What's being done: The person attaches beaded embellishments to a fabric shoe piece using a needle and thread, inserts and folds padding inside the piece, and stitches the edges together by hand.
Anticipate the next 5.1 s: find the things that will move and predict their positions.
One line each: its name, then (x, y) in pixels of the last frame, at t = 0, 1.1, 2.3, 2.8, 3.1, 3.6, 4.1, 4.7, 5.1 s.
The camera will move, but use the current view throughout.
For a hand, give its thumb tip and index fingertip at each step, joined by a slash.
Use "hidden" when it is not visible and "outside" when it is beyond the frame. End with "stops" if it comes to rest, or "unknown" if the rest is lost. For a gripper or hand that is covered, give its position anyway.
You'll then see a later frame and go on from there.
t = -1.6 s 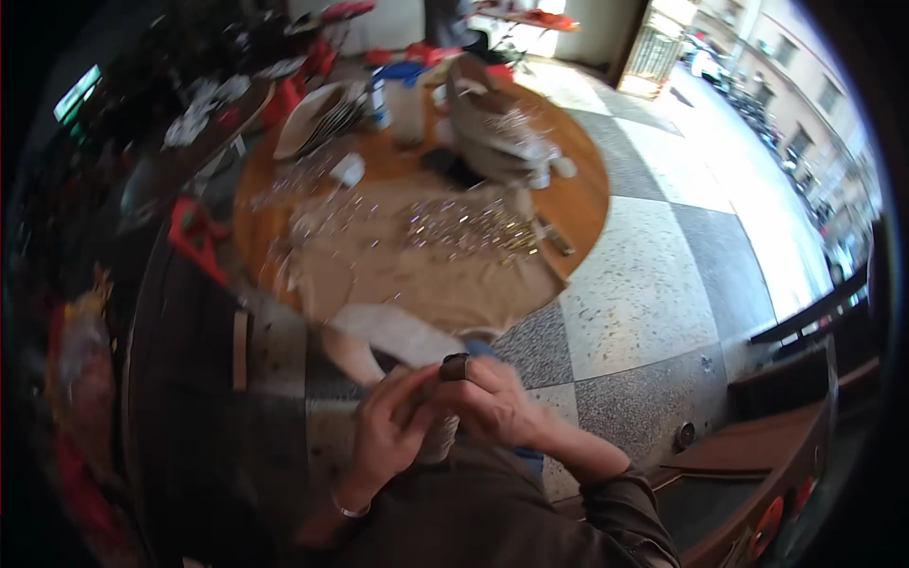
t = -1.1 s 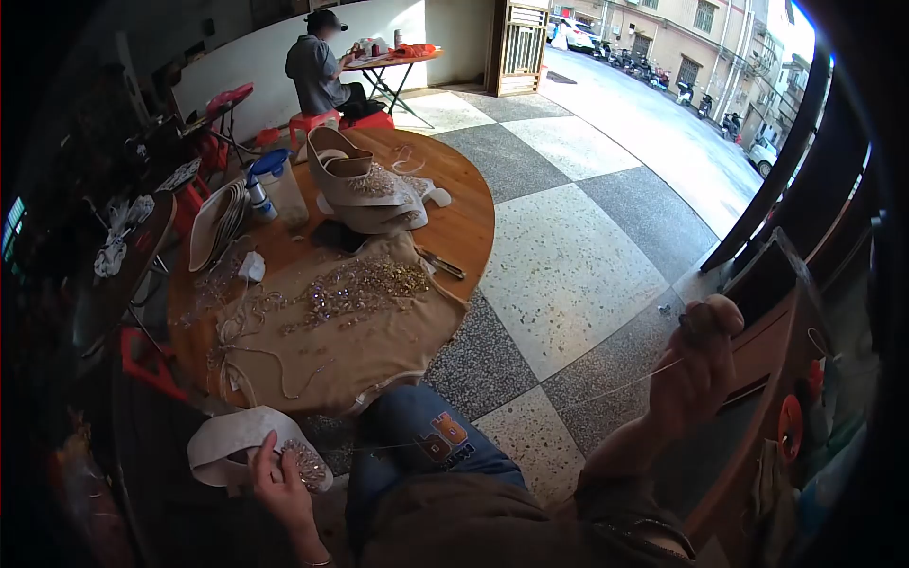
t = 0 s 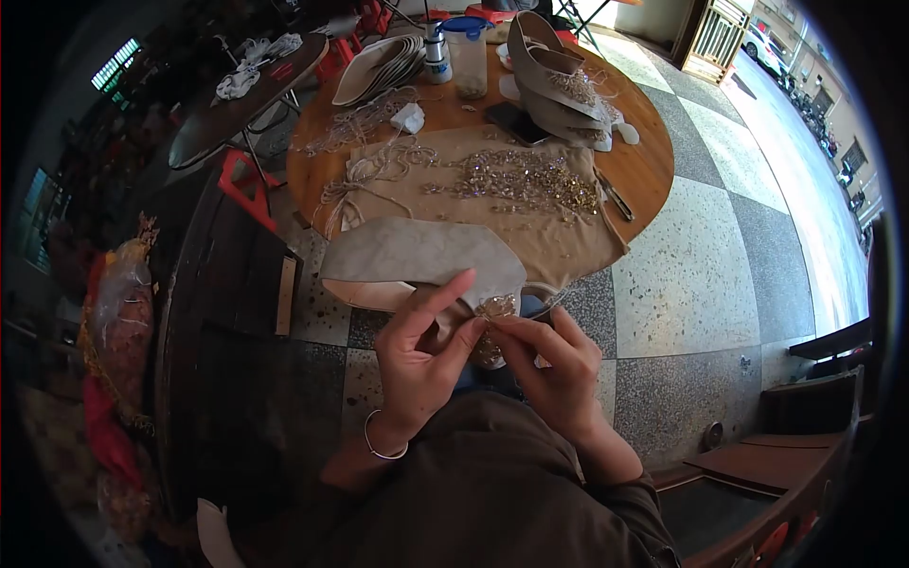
beaded beige fabric shoe upper: (433, 273) (451, 280) (436, 292) (464, 344) (464, 340) (423, 306) (431, 292) stops
sewing needle with thread: (486, 319) (479, 320) (488, 327) (709, 193) (760, 181) (684, 241) (571, 227) (569, 256) (568, 257)
left hand: (478, 322)/(466, 275) (481, 322)/(462, 279) (498, 349)/(489, 290) (468, 382)/(481, 344) (473, 383)/(484, 346) (437, 345)/(441, 326) (446, 333)/(447, 310) stops
right hand: (502, 340)/(505, 318) (498, 343)/(503, 327) (504, 339)/(513, 328) (732, 191)/(731, 188) (780, 184)/(774, 186) (689, 249)/(688, 239) (580, 234)/(580, 228) (578, 266)/(577, 258) (577, 267)/(576, 258)

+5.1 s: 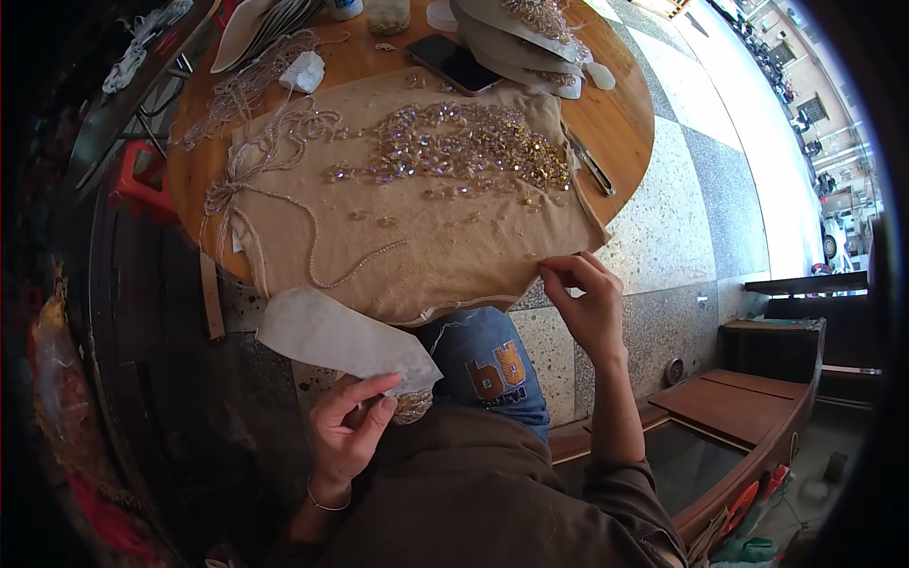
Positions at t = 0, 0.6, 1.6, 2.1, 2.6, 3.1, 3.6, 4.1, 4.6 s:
beaded beige fabric shoe upper: (358, 348) (358, 349) (224, 394) (226, 475) (277, 518) (260, 513) (339, 529) (377, 514) (335, 512)
sewing needle with thread: (537, 261) (525, 257) (739, 371) (641, 464) (392, 529) (397, 524) (433, 485) (464, 449) (470, 403)
left hand: (392, 401)/(390, 379) (393, 401)/(391, 379) (284, 423)/(246, 383) (309, 503)/(260, 472) (388, 537)/(342, 530) (386, 522)/(375, 541) (408, 501)/(456, 512) (419, 541)/(491, 560) (412, 531)/outside
right hand: (549, 274)/(548, 263) (538, 268)/(538, 258) (786, 372)/(799, 351) (639, 470)/(647, 467) (436, 529)/(416, 542) (445, 522)/(411, 541) (436, 493)/(447, 475) (476, 497)/(451, 486) (494, 401)/(488, 406)

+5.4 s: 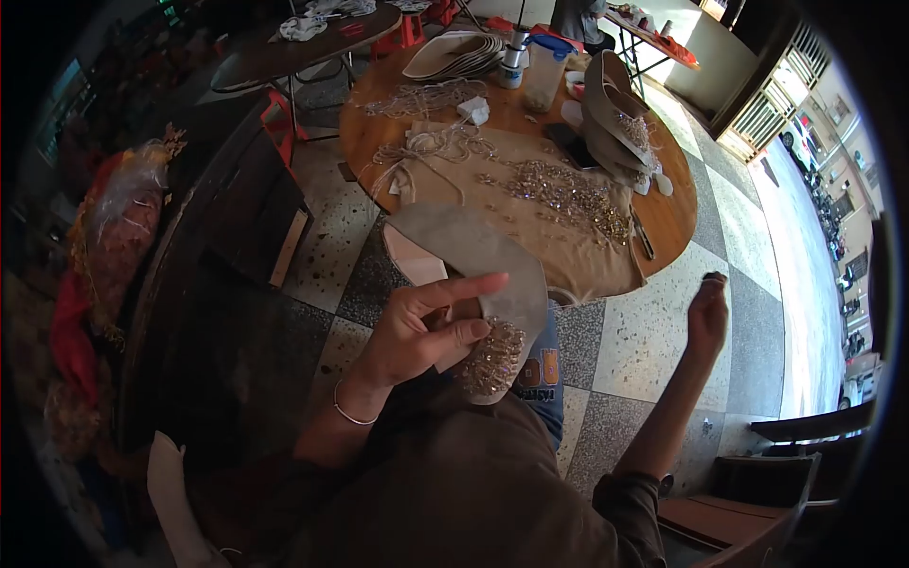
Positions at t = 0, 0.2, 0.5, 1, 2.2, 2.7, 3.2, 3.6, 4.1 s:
beaded beige fabric shoe upper: (483, 284) (470, 281) (473, 282) (466, 285) (469, 277) (493, 380) (506, 347) (519, 346) (524, 339)
sewing needle with thread: (704, 281) (737, 311) (728, 315) (720, 331) (763, 333) (797, 352) (694, 354) (526, 321) (613, 347)
left hand: (483, 330)/(496, 279) (472, 319)/(486, 271) (477, 308)/(484, 267) (464, 285)/(471, 248) (500, 349)/(490, 290) (448, 345)/(458, 320) (477, 344)/(484, 311) (517, 364)/(516, 309) (511, 346)/(496, 292)
right hand: (721, 282)/(724, 279) (751, 311)/(752, 311) (743, 315)/(744, 316) (739, 330)/(740, 326) (781, 339)/(784, 321) (808, 362)/(815, 347) (703, 371)/(702, 353) (540, 331)/(542, 325) (612, 351)/(623, 339)

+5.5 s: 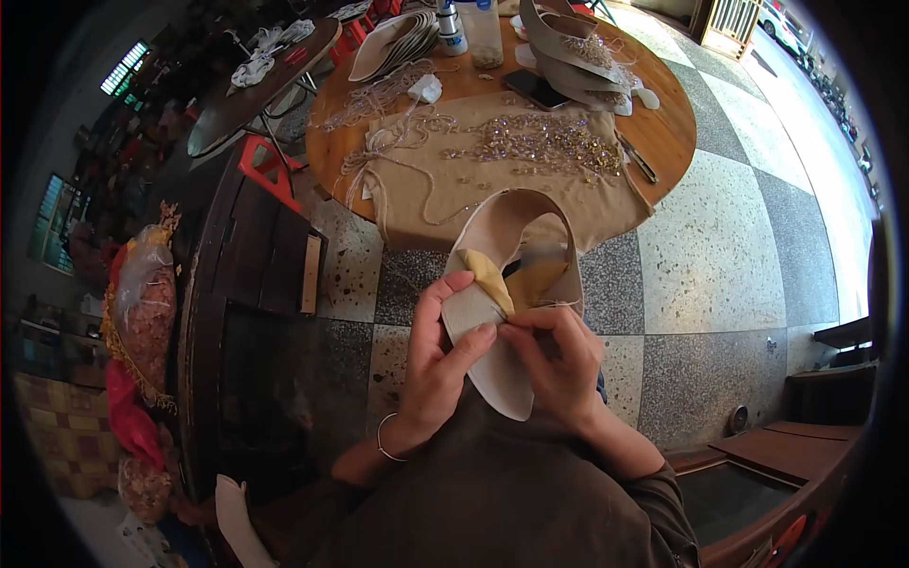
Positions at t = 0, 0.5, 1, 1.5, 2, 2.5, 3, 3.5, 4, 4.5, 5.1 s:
beaded beige fabric shoe upper: (508, 301) (503, 291) (484, 282) (498, 272) (463, 271) (487, 242) (492, 307) (469, 294) (455, 318) (490, 340) (479, 305)
sewing needle with thread: (498, 322) (502, 354) (495, 330) (488, 298) (484, 422) (476, 301) (585, 284) (870, 320) (839, 375) (485, 304) (484, 291)
left hand: (487, 326)/(469, 276) (490, 312)/(467, 269) (480, 316)/(453, 272) (487, 323)/(472, 281) (445, 296)/(412, 263) (473, 311)/(464, 281) (472, 320)/(457, 289) (438, 327)/(450, 311) (438, 318)/(434, 309) (482, 321)/(481, 304) (479, 307)/(473, 294)
right hand: (507, 329)/(519, 318) (512, 362)/(521, 344) (524, 339)/(513, 323) (510, 315)/(508, 306) (522, 428)/(510, 414) (490, 310)/(495, 295) (663, 182)/(633, 190) unknown

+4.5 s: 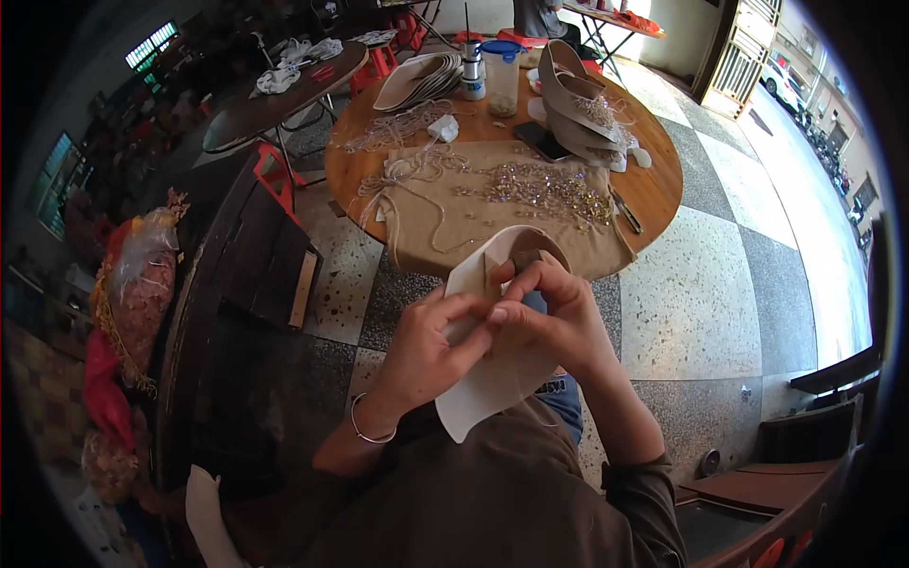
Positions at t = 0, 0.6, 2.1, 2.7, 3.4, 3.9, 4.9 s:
beaded beige fabric shoe upper: (497, 341) (489, 314) (472, 316) (461, 340) (401, 358) (433, 377) (433, 373)
small metal thread snips: (625, 212) (625, 212) (625, 212) (625, 212) (640, 187) (468, 330) hidden
sewing needle with thread: (497, 310) (498, 298) (692, 260) hidden hidden hidden hidden
left hand: (493, 324)/(492, 311) (489, 316)/(484, 305) (450, 327)/(451, 319) (441, 340)/(446, 338) (402, 293)/(400, 294) (458, 298)/(458, 293) (432, 295)/(431, 300)
right hand: (492, 320)/(508, 310) (528, 307)/(521, 298) (728, 239)/(716, 231) (681, 207)/(684, 203) (645, 192)/(645, 188) (485, 339)/(488, 338) (563, 365)/(581, 342)

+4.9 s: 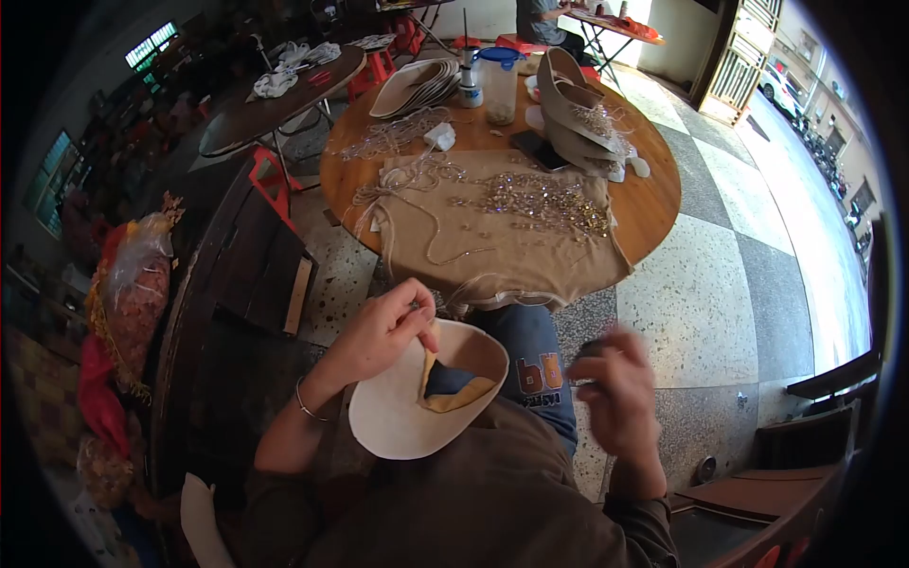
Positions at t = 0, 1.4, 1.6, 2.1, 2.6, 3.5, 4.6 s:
beaded beige fabric shoe upper: (426, 390) (405, 363) (419, 368) (437, 364) (421, 348) (457, 318) (465, 322)
sewing needle with thread: hidden (658, 296) (683, 294) (717, 232) (606, 181) hidden hidden
left hand: (426, 312)/(425, 317) (400, 333)/(392, 322) (414, 333)/(407, 328) (393, 344)/(404, 338) (400, 358)/(397, 357) (410, 316)/(419, 294) (461, 311)/(449, 270)
right hand: (557, 387)/(576, 364) (665, 299)/(661, 304) (701, 292)/(693, 293) (724, 235)/(717, 230) (605, 199)/(605, 196) (494, 293)/(504, 282) (503, 276)/(511, 270)

